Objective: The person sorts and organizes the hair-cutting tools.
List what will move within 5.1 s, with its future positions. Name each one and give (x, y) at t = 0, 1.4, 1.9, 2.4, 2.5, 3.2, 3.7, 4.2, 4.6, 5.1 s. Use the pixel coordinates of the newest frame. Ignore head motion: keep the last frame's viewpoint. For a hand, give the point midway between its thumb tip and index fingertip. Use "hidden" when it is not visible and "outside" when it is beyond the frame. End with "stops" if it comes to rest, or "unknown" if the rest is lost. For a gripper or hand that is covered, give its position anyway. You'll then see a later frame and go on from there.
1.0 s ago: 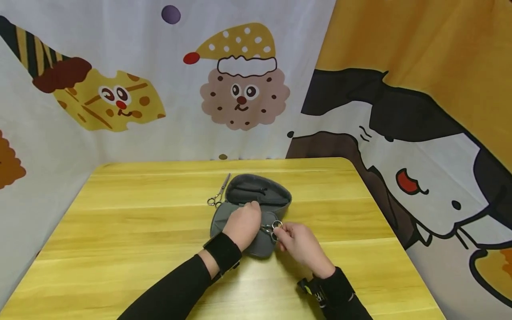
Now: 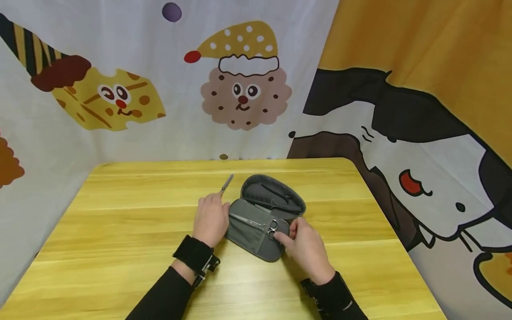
gray zippered tool case: (264, 216) (264, 219) (264, 215) (264, 215) (264, 215) (264, 215) (266, 216) (264, 224) (253, 213) (246, 212)
silver hair-cutting scissors: (260, 226) (261, 235) (244, 228) stops
silver thinning shears: hidden (211, 198) (223, 207) (246, 221) (245, 228) (255, 228) (258, 226) (261, 224) (272, 219) (284, 230)
right hand: (285, 236) (281, 243) (291, 223) (266, 241) (269, 240) (278, 230) (281, 228) (283, 227) (294, 222) (304, 221)

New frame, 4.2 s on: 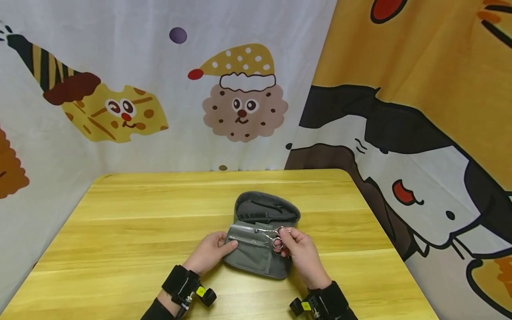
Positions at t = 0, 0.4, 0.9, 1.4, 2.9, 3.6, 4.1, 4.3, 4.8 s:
gray zippered tool case: (262, 231) (252, 220) (245, 220) (244, 219) (248, 216) (250, 221) (243, 223) stops
silver thinning shears: (259, 231) (270, 225) (277, 234) (274, 235) (260, 235) (252, 243) (253, 253) (255, 254) (257, 255)
left hand: (238, 244) (226, 232) (212, 225) (212, 225) (224, 227) (230, 231) (247, 254) (242, 251) (242, 255)
right hand: (280, 234) (291, 229) (301, 228) (297, 235) (280, 244) (270, 253) (266, 259) (266, 259) (269, 263)

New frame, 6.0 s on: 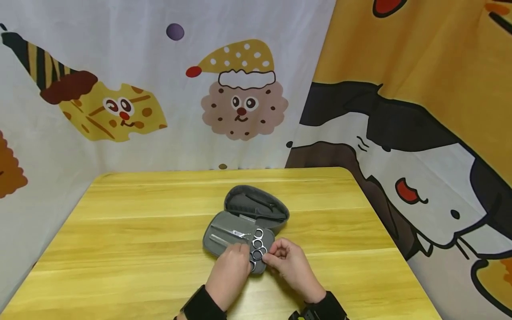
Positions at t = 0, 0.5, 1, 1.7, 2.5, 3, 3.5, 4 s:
gray zippered tool case: (246, 225) (245, 226) (246, 227) (235, 239) (247, 234) (251, 235) (246, 241) (245, 241)
silver thinning shears: (253, 255) (237, 253) (216, 247) (216, 247) hidden hidden hidden hidden
left hand: (248, 258) (224, 267) (227, 247) (201, 234) (235, 236) (233, 233) stops
right hand: (268, 258) (264, 256) (263, 262) (276, 244) (269, 249) (270, 251) (264, 256) (262, 257)

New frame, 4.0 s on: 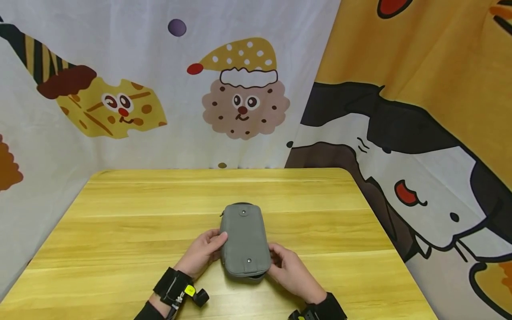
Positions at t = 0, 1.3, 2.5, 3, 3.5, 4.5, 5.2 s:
gray zippered tool case: (245, 241) (245, 244) (243, 246) (243, 248) (243, 251) stops
right hand: (261, 257) (263, 251) (262, 254) (263, 219) (226, 205) (221, 239) (217, 223)

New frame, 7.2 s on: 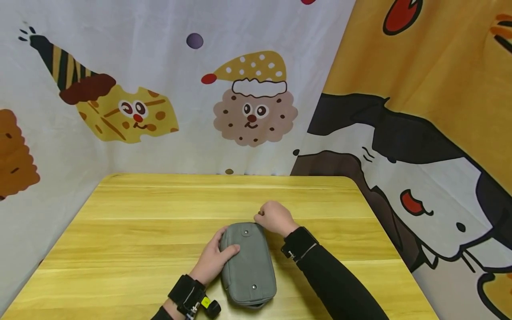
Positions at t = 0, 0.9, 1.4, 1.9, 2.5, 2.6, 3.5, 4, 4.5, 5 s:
gray zippered tool case: (248, 264) (247, 264) (243, 265) (240, 254) (241, 251) (240, 252) (240, 254) (240, 255) (239, 254) (226, 242)
left hand: (236, 236) (237, 235) (234, 234) (224, 230) (224, 229) (224, 229) (224, 229) (224, 230) (223, 230) (205, 226)
right hand: (264, 220) (260, 223) (266, 225) (265, 233) (260, 234) (260, 234) (267, 245) (268, 250) (267, 252) (264, 258)

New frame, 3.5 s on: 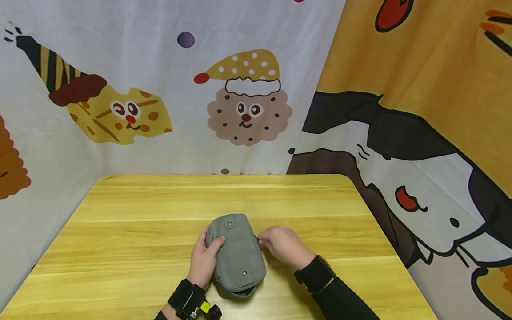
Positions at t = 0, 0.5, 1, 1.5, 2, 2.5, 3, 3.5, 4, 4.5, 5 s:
gray zippered tool case: (236, 254) (236, 255) (235, 254) (222, 242) (236, 237) (241, 241) (242, 249) (242, 258) stops
left hand: (219, 230) (219, 230) (219, 230) (200, 226) (211, 231) (213, 233) (214, 229) (227, 241) (240, 256) stops
right hand: (263, 245) (264, 249) (263, 252) (260, 258) (274, 238) (276, 234) (275, 234) (271, 238) (273, 238) (282, 247) (283, 262)

